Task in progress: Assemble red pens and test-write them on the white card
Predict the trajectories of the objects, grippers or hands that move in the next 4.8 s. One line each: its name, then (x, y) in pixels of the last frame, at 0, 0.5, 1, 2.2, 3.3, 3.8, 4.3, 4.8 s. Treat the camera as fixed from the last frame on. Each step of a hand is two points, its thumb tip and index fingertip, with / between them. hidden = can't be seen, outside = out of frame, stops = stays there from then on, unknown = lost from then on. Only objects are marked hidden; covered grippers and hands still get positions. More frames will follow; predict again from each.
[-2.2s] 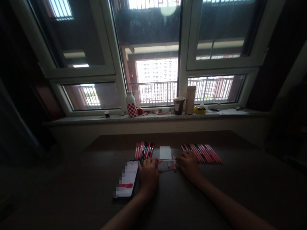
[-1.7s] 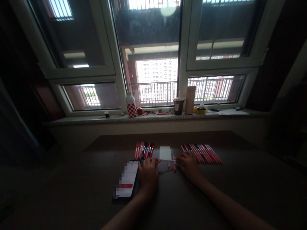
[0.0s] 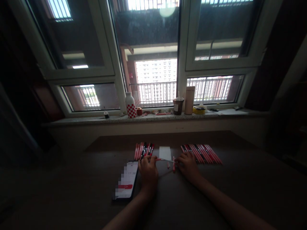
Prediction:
left hand: (152, 162)/(156, 157) (157, 162)/(157, 160) (158, 165)/(158, 162) (159, 163)/(160, 162) (160, 166)/(160, 164) (160, 165)/(160, 163) (162, 165)/(161, 160) (162, 165)/(162, 165)

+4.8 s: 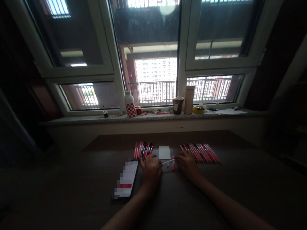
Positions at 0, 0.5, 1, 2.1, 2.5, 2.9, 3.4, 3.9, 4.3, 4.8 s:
left hand: (161, 164)/(161, 165) (159, 163)/(160, 163) (161, 166)/(160, 163) (163, 167)/(156, 158) (162, 168)/(154, 162) (162, 169)/(156, 161) unknown
right hand: (176, 159)/(174, 159) (178, 158)/(175, 154) (178, 159)/(175, 156) (179, 161)/(174, 156) (179, 162)/(174, 156) (178, 162)/(173, 157) (171, 164)/(168, 158) (170, 166)/(167, 161) stops

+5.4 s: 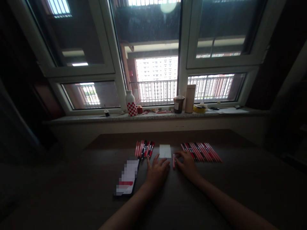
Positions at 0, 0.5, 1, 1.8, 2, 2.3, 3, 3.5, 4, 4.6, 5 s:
left hand: (168, 169)/(171, 162) (168, 169)/(172, 165) (168, 168)/(171, 166) (167, 167)/(171, 164) (165, 165)/(170, 164) (164, 163)/(168, 162) (163, 160)/(166, 161) (164, 162)/(166, 162) (166, 162)/(167, 162) stops
right hand: (177, 158)/(175, 154) (178, 158)/(175, 154) (177, 158)/(175, 154) (178, 158)/(174, 154) (178, 159)/(175, 156) (175, 159)/(174, 158) (173, 159)/(171, 158) (171, 161)/(170, 161) (171, 162)/(170, 161) (171, 161)/(171, 162) (171, 160)/(173, 162)

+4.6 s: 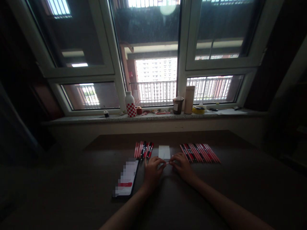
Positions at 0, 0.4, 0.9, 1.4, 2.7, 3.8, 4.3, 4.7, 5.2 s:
right hand: (170, 162)/(170, 163) (170, 161)/(172, 163) (170, 161)/(172, 163) (170, 161)/(171, 165) (180, 159)/(171, 156) (178, 160)/(173, 159) (176, 160)/(172, 159) (175, 161)/(171, 161) (173, 163)/(170, 162)

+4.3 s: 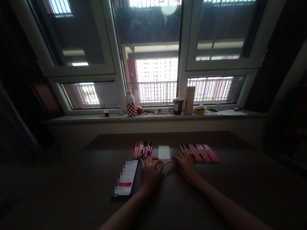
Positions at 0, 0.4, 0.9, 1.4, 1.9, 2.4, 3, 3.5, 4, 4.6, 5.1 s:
red pen barrel: (170, 162) (169, 163) (167, 164) (174, 157) stops
right hand: (176, 160)/(172, 160) (174, 162)/(171, 161) (172, 163)/(169, 162) (175, 159)/(175, 157) (175, 158)/(176, 156) (176, 157)/(176, 155) (175, 159)/(175, 156) stops

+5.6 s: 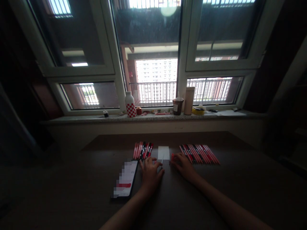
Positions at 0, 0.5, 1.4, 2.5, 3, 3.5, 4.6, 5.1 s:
red pen barrel: (173, 158) (173, 157) (173, 157) (170, 164) (169, 166) stops

